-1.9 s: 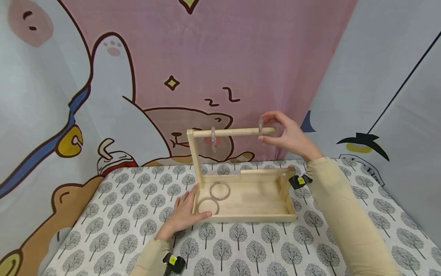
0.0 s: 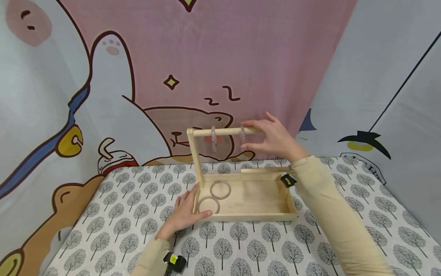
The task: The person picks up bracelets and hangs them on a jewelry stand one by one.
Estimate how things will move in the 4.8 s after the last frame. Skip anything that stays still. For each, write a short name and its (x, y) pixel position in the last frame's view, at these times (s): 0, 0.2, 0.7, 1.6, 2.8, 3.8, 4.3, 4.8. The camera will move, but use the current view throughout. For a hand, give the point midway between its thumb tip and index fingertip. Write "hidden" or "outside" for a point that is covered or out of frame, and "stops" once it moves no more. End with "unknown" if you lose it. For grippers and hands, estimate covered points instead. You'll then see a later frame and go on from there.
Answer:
right hand: (247, 136) (248, 135) (258, 132) (286, 137) (292, 180) (288, 197) stops

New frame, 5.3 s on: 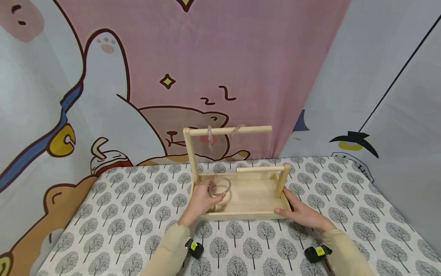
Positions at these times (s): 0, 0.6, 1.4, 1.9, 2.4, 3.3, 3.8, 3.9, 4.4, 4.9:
translucent pink bracelet: (220, 187) (219, 185) (223, 181) (230, 176) (237, 175) (255, 172) (259, 170) (260, 170) (261, 173) (263, 174)
left hand: (226, 188) (226, 187) (232, 183) (235, 179) (242, 177) (259, 173) (265, 170) (266, 171) (266, 174) (265, 170)

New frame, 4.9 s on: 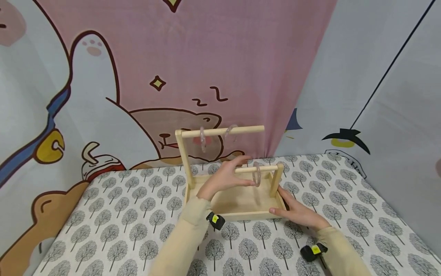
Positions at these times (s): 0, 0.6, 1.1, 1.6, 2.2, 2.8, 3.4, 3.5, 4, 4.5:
translucent pink bracelet: hidden (199, 208) (199, 208) (199, 208) (199, 208) (202, 206) (206, 207) (208, 207) (213, 205) (216, 198)
left hand: (258, 170) (243, 173) (231, 178) (223, 185) (220, 192) (221, 198) (218, 200) (218, 200) (222, 202) (223, 198)

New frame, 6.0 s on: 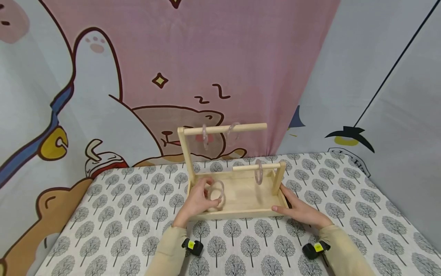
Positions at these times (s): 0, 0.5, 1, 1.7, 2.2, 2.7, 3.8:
translucent pink bracelet: (215, 192) (215, 189) (220, 188) (223, 183) (231, 175) (241, 173) (249, 172)
left hand: (222, 193) (222, 191) (226, 188) (229, 184) (236, 177) (246, 173) (254, 173)

